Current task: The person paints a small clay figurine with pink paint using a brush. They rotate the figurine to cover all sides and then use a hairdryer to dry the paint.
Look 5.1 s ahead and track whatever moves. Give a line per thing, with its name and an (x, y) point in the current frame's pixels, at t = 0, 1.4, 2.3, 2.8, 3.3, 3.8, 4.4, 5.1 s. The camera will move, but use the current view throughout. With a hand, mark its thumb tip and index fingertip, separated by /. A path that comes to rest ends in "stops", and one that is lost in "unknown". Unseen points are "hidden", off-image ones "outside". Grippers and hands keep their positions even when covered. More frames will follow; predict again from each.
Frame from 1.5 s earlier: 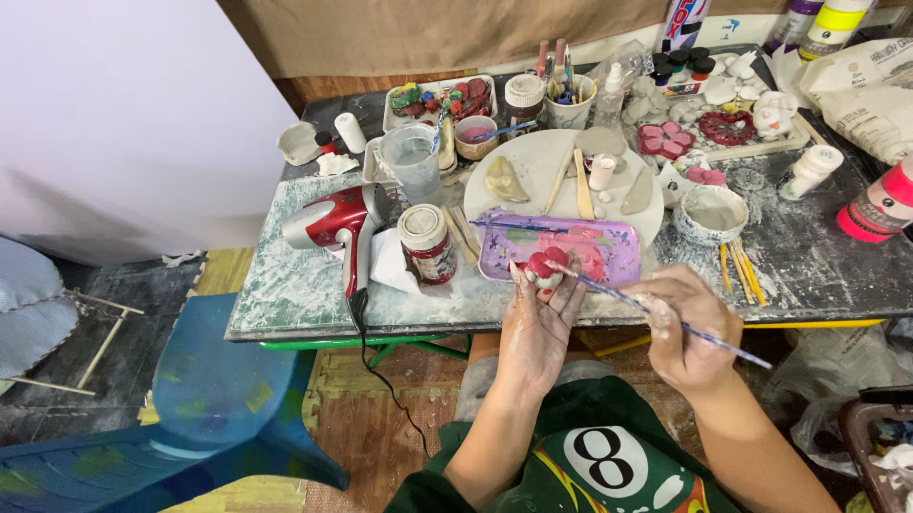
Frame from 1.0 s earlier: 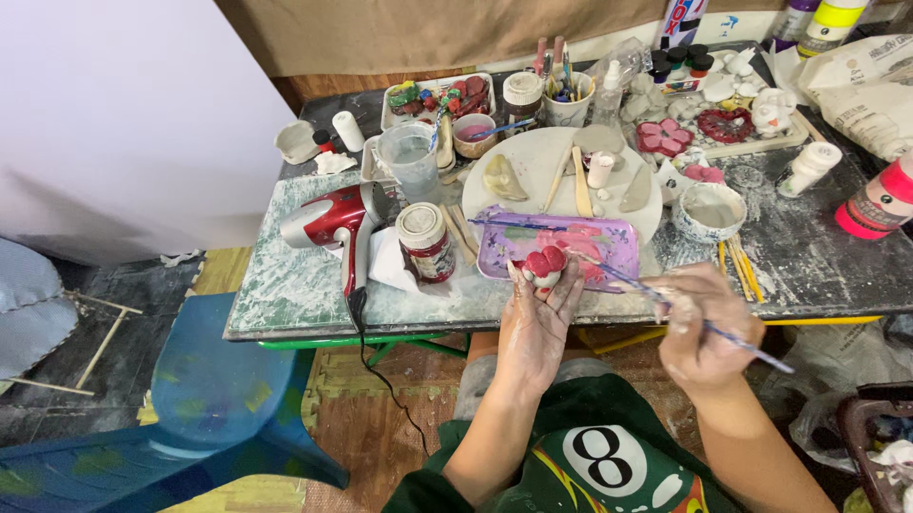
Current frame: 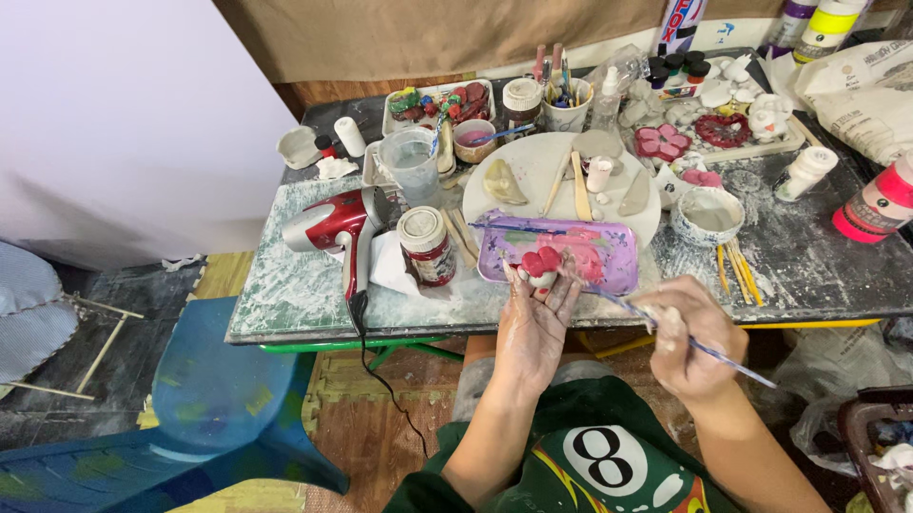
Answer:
small pink and red clay figurine: (541, 266) (544, 268) (541, 267) (539, 266) (521, 263) (502, 265) (470, 262) (482, 268)
long blue speckled paintbrush: (668, 329) (705, 286) (690, 292) (675, 305) (733, 235) (681, 282) (613, 281) (666, 268)
left hand: (511, 271)/(545, 260) (513, 277)/(554, 264) (510, 280)/(548, 262) (509, 277)/(546, 261) (495, 273)/(530, 256) (481, 276)/(506, 258) (451, 278)/(459, 253) (460, 282)/(484, 261)
right hand: (671, 312)/(662, 315) (723, 268)/(720, 282) (694, 274)/(701, 280) (673, 284)/(646, 288) (730, 220)/(727, 233) (681, 267)/(674, 270) (606, 278)/(604, 269) (660, 253)/(656, 264)

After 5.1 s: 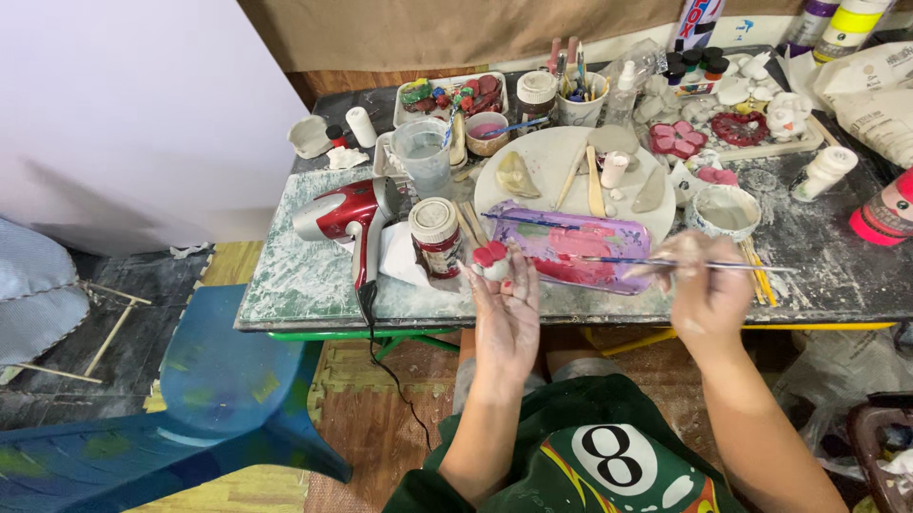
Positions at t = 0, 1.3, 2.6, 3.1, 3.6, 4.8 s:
small pink and red clay figurine: (492, 261) (528, 266) (534, 267) stops
long blue speckled paintbrush: (682, 264) (659, 321) (700, 314) (686, 339) (665, 346) (697, 271)
left hand: (469, 275)/(494, 254) (501, 281)/(536, 258) (506, 276)/(548, 256) (516, 276)/(559, 260) (517, 276)/(559, 253) (508, 275)/(558, 270)
right hand: (676, 248)/(671, 259) (637, 305)/(635, 302) (706, 314)/(688, 310) (690, 333)/(677, 328) (661, 344)/(670, 337) (680, 274)/(684, 266)

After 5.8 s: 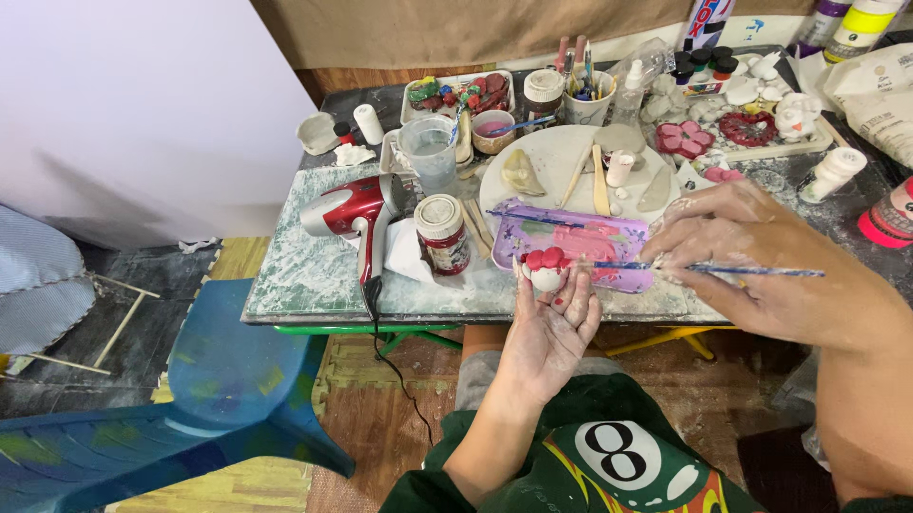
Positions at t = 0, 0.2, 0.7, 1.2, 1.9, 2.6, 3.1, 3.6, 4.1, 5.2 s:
small pink and red clay figurine: (546, 268) (546, 268) (521, 263) (480, 255) stops
long blue speckled paintbrush: (695, 268) (688, 281) (707, 200) (637, 248) (619, 265) (637, 228) (600, 245) (598, 245) (621, 261) (629, 267)
left hand: (516, 276)/(564, 271) (514, 276)/(565, 273) (496, 270)/(542, 256) (457, 265)/(496, 247) stops
right hand: (680, 284)/(664, 262) (674, 295)/(656, 270) (688, 207)/(693, 197) (633, 251)/(632, 239) (617, 275)/(611, 264) (639, 224)/(648, 233) (599, 241)/(601, 237) (593, 250)/(591, 236) (619, 273)/(612, 257) (630, 272)/(626, 260)

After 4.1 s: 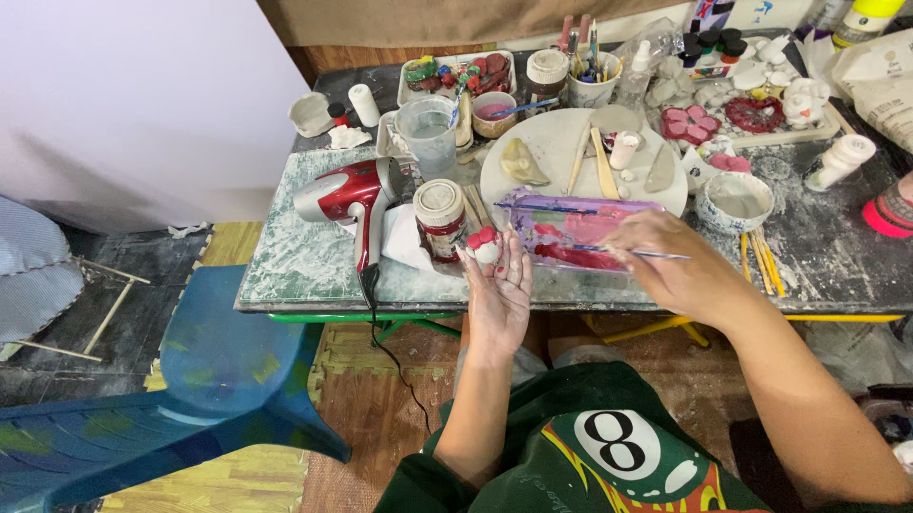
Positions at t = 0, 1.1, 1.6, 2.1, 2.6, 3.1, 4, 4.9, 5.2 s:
small pink and red clay figurine: (484, 245) (483, 247) (498, 248) (538, 250) (538, 250) (539, 253) (478, 232) (535, 239) (537, 238)
long blue speckled paintbrush: (625, 252) (633, 259) (749, 248) (677, 318) (666, 321) (669, 322) (640, 253) (681, 265) (677, 264)
purple paint palette tray: (585, 234) (585, 234) (585, 234) (585, 234) (585, 234) (585, 234) (585, 234) (624, 232) (632, 228)
left hand: (458, 255)/(498, 236) (457, 258)/(498, 237) (473, 261)/(503, 236) (516, 266)/(534, 256) (518, 266)/(535, 257) (512, 264)/(540, 260) (463, 247)/(475, 225) (524, 252)/(524, 235) (530, 251)/(527, 233)
right hand: (622, 265)/(616, 248) (634, 263)/(630, 251) (747, 237)/(762, 242) (667, 309)/(689, 309) (659, 316)/(686, 318) (663, 319)/(683, 315) (632, 257)/(633, 250) (680, 262)/(683, 259) (685, 265)/(687, 260)

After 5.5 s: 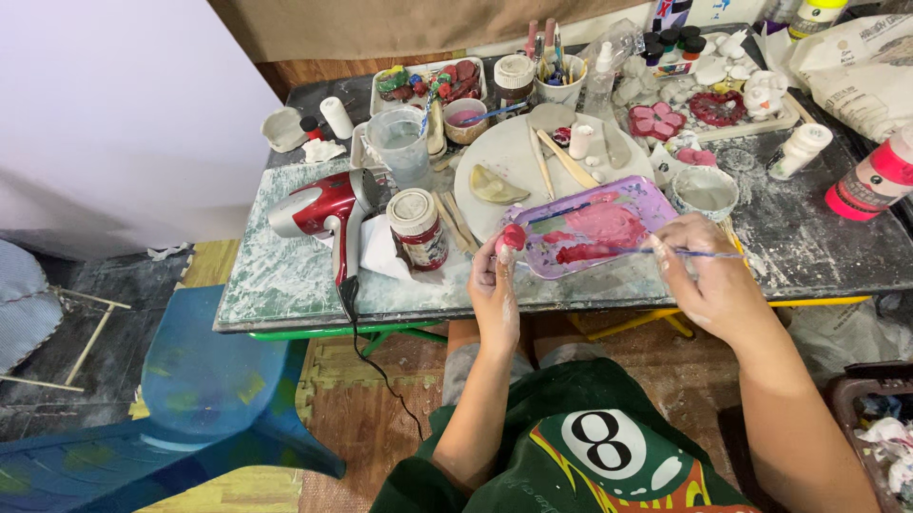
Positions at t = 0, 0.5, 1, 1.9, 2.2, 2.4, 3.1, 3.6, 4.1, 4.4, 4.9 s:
small pink and red clay figurine: (512, 238) (516, 250) (533, 260) (537, 263) stops
long blue speckled paintbrush: (668, 254) (718, 235) (706, 284) (686, 327) (685, 336) (671, 343) (685, 339) (702, 321) (697, 339) (700, 327) (739, 315)
left hand: (505, 253)/(502, 235) (502, 259)/(504, 238) (528, 271)/(521, 245) (528, 272)/(526, 249) (518, 268)/(534, 253) (513, 268)/(543, 262) (509, 271)/(547, 266) (509, 272)/(554, 262) (505, 270)/(546, 263) (508, 275)/(549, 267) (520, 278)/(532, 255)
right hand: (654, 257)/(657, 249) (732, 222)/(740, 240) (714, 274)/(739, 273) (669, 319)/(676, 318) (667, 332)/(700, 330) (650, 343)/(673, 335) (661, 337)/(679, 336) (694, 320)/(694, 305) (686, 324)/(685, 329) (694, 321)/(704, 318) (761, 305)/(778, 304)

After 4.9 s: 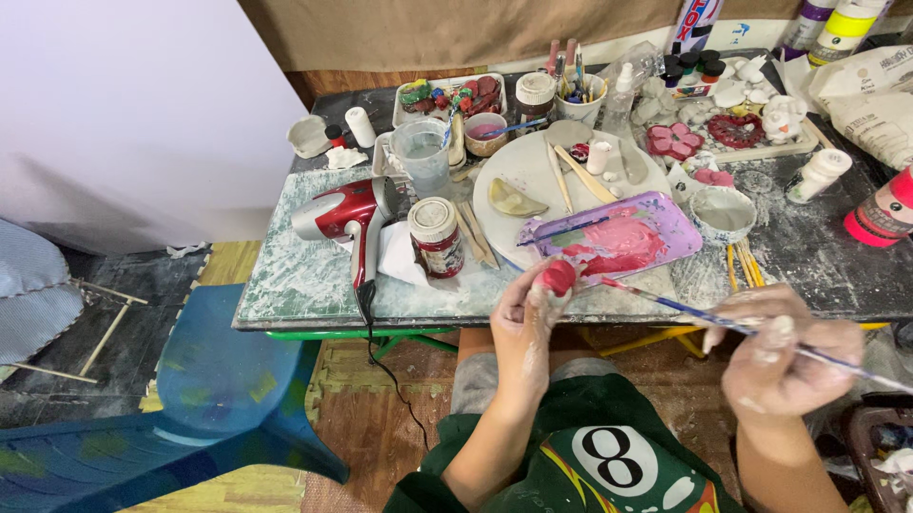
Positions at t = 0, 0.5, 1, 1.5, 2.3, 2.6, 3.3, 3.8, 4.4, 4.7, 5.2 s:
small pink and red clay figurine: (556, 278) (574, 295) (577, 297) (576, 298) (579, 299) (582, 301) (585, 301) (579, 296) (567, 291) (565, 294) (562, 304)
long blue speckled paintbrush: (756, 333) (762, 325) (759, 344) (759, 342) (773, 332) (765, 340) (769, 345) (761, 339) (726, 311) (747, 278) (747, 277)
left hand: (536, 289)/(549, 266) (588, 321)/(554, 263) (596, 320)/(555, 264) (594, 319)/(553, 262) (598, 323)/(557, 266) (601, 329)/(566, 272) (600, 328)/(565, 273) (583, 321)/(561, 267) (571, 321)/(555, 263) (572, 324)/(551, 268) (571, 338)/(549, 271)
right hand: (778, 324)/(795, 324) (798, 321)/(797, 321) (774, 328)/(772, 351) (773, 333)/(782, 334) (809, 327)/(821, 322) (795, 339)/(813, 323) (755, 347)/(767, 343) (719, 349)/(727, 331) (678, 313)/(687, 293) (722, 274)/(719, 268) (734, 280)/(722, 274)

